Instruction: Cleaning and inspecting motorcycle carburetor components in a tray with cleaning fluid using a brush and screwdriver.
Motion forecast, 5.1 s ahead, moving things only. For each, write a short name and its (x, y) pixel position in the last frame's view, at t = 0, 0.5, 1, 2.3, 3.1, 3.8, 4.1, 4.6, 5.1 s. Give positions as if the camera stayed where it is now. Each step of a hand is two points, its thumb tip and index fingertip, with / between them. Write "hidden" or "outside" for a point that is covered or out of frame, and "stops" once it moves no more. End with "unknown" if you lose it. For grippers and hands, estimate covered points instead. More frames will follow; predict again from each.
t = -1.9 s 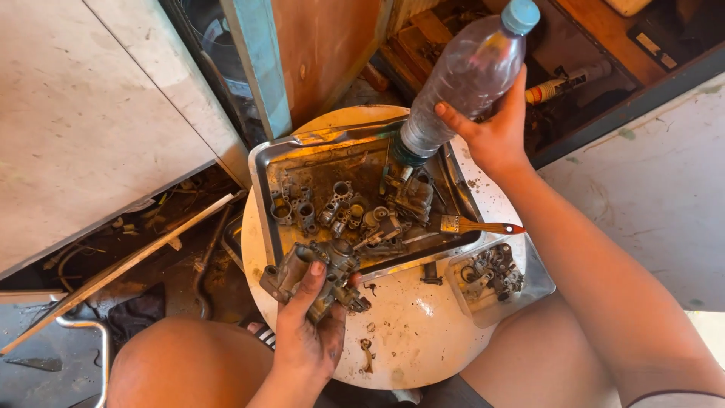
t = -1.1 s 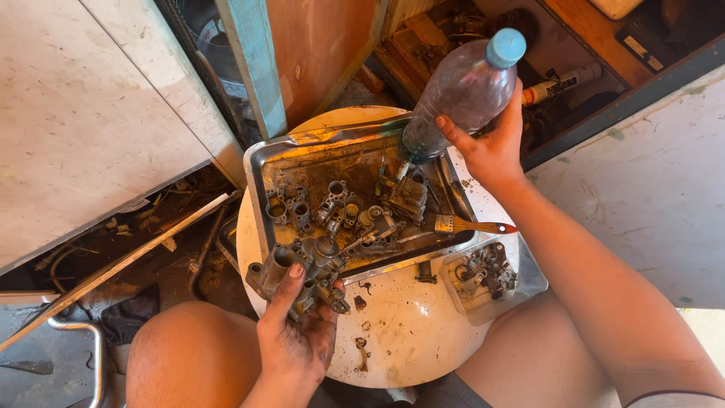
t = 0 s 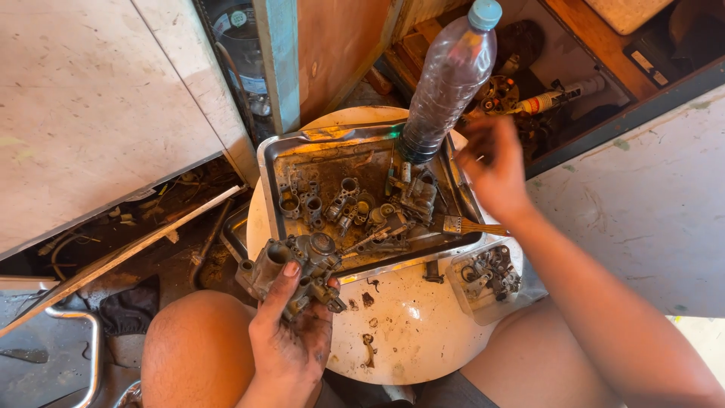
grey metal carburetor body: (292, 273) (300, 305) (302, 305) (313, 312) (310, 303) stops
long screwdriver with black and yellow handle: (372, 237) (395, 226) (479, 248) (502, 262) (485, 249) (505, 254) (494, 251) (483, 238) (486, 237)
left hand: (296, 268)/(290, 249) (313, 321)/(305, 262) (322, 311)/(308, 267) (339, 328)/(330, 275) (337, 310)/(318, 259) (348, 328)/(324, 272) (344, 321)/(318, 271) stops
right hand: (460, 157)/(471, 131) (408, 236)/(399, 215) (506, 235)/(513, 230) (545, 261)/(534, 241) (516, 249)/(516, 221) (558, 239)/(573, 186) (560, 221)/(535, 216) (557, 228)/(519, 188) (574, 237)/(519, 182)

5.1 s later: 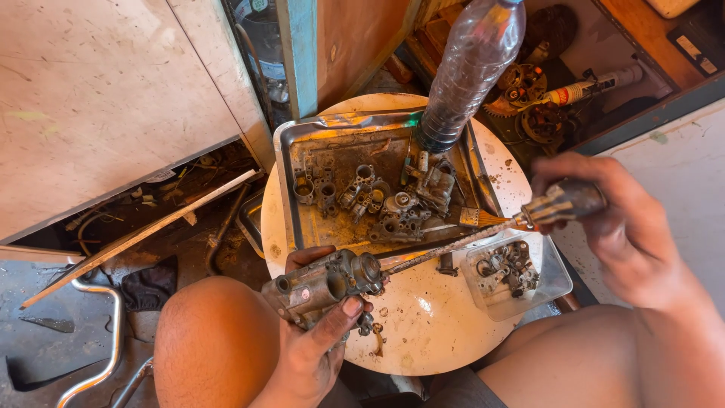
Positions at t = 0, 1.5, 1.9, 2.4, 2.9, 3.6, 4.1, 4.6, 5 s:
long screwdriver with black and yellow handle: (505, 226) (514, 234) (510, 237) (514, 229) (519, 240) (513, 235) (514, 228) (516, 236) (511, 238)
right hand: (604, 227)/(545, 168) (578, 187)/(560, 198) (562, 194)/(556, 207) (564, 227)/(561, 181) (565, 252)/(562, 216) (605, 234)/(549, 178) (597, 230)/(558, 155) (567, 255)/(564, 186) (559, 214)/(557, 212)

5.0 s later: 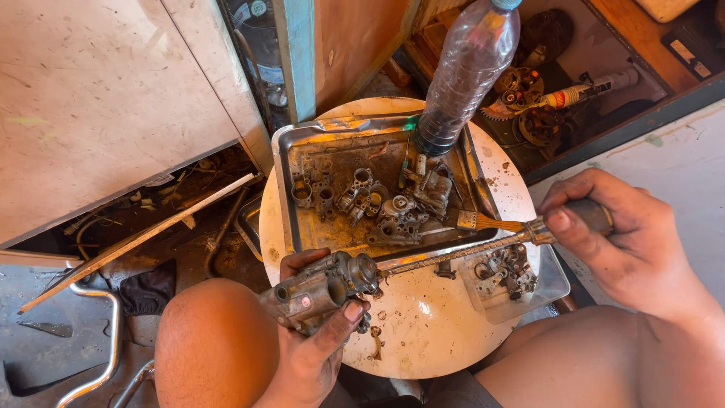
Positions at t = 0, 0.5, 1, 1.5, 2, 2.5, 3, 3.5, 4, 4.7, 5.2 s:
grey metal carburetor body: (321, 290) (314, 289) (314, 291) (306, 291) (304, 292) (310, 301) (313, 304) (314, 306) (316, 307) (316, 306) (314, 298)
long screwdriver with black and yellow handle: (507, 240) (499, 228) (492, 220) (484, 209) (491, 218) (501, 227) (504, 229) (503, 229) (504, 228) (507, 225) (512, 237)
left hand: (352, 307)/(323, 255) (347, 307)/(318, 254) (344, 305)/(316, 257) (334, 302)/(309, 255) (327, 309)/(307, 252) (348, 321)/(306, 263) (352, 325)/(309, 269) (356, 328)/(312, 268) (358, 333)/(313, 271) (359, 329)/(315, 273) (346, 316)/(314, 261)
right hand: (554, 217)/(553, 214) (547, 231)/(550, 186) (582, 193)/(545, 155) (548, 212)/(593, 175) (562, 205)/(602, 183) (577, 198)/(630, 198) (584, 192)/(637, 201) (587, 191)/(632, 198) (591, 186)/(631, 198) (596, 223)/(629, 185) (607, 249)/(653, 206)

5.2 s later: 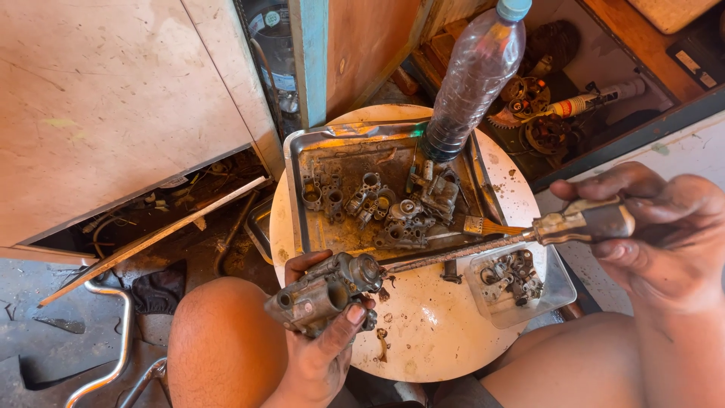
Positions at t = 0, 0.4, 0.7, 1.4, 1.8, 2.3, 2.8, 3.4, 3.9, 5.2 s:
long screwdriver with black and yellow handle: (517, 238) (504, 220) (508, 221) (503, 227) (508, 226) (506, 219) (507, 225) (508, 225) (509, 223) (512, 218)
right hand: (609, 250)/(651, 207) (589, 199)/(613, 167) (583, 216)/(619, 191) (580, 214)/(618, 187) (601, 234)/(627, 188) (586, 204)/(630, 194) (587, 204)/(619, 196) (587, 203)/(623, 198) (592, 201)/(626, 196) (593, 214)/(625, 184)

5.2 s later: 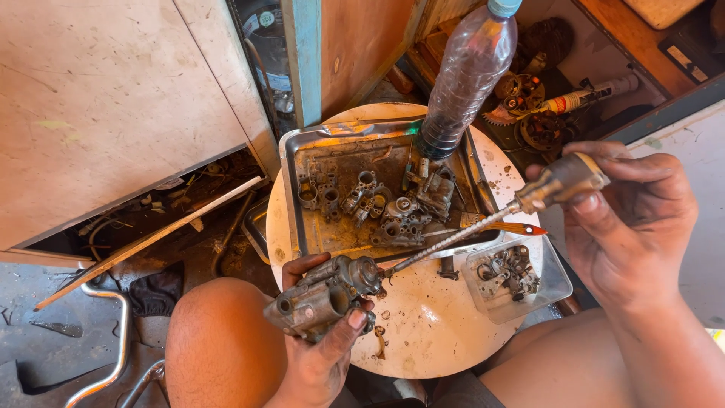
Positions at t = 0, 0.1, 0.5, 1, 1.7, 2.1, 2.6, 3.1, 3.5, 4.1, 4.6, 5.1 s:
grey metal carburetor body: (324, 296) (325, 294) (324, 295) (333, 298) (323, 299) (322, 295) (336, 281) (336, 275) (338, 277) stops
long screwdriver with black and yellow handle: (504, 212) (514, 228) (501, 212) (515, 223) (503, 213) (496, 210) (512, 208) (499, 190) (501, 188) (506, 193) (506, 189) (481, 245)
left hand: (357, 315)/(325, 259) (354, 308)/(324, 259) (358, 315)/(323, 260) (372, 319)/(332, 264) (354, 316)/(322, 263) (350, 310)/(325, 262) (359, 292)/(334, 250) (358, 287)/(337, 247) (356, 285)/(338, 245) (351, 285)/(343, 267) (350, 284)/(346, 268) (370, 299)/(341, 248)
right hand: (583, 206)/(614, 175) (598, 229)/(634, 193) (574, 189)/(602, 175) (597, 214)/(640, 198) (575, 205)/(618, 180) (565, 191)/(606, 178) (591, 206)/(628, 166) (563, 182)/(599, 149) (579, 192)/(598, 145) (570, 182)/(597, 142) (578, 183)/(615, 147) (438, 261)/(440, 245)

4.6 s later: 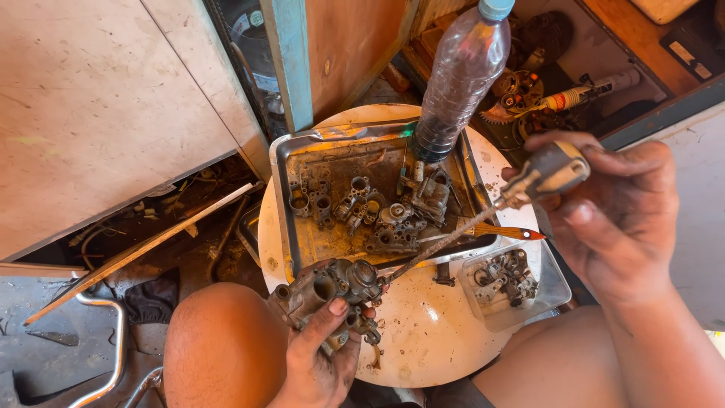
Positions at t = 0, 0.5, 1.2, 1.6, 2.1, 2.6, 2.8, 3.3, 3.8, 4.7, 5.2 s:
long screwdriver with black and yellow handle: (495, 209) (471, 265) (432, 283) (428, 282) (428, 284) (429, 280) (431, 281) (432, 280) (427, 286) (436, 283) (448, 243)
left hand: (338, 302)/(335, 283) (355, 325)/(326, 267) (359, 317)/(343, 266) (357, 316)/(332, 271) (357, 313)/(334, 267) (357, 310)/(337, 267) (357, 312)/(334, 265) (358, 313)/(333, 265) (354, 312)/(330, 269) (350, 311)/(332, 265) (332, 301)/(327, 277)
right hand: (571, 202)/(609, 168) (426, 282)/(428, 264) (396, 298)/(399, 292) (390, 292)/(390, 286) (385, 290)/(393, 289) (386, 285)/(392, 288) (387, 290)/(385, 278) (388, 290)/(392, 283) (384, 288)/(391, 285) (391, 294)/(378, 256) (414, 246)/(409, 236)

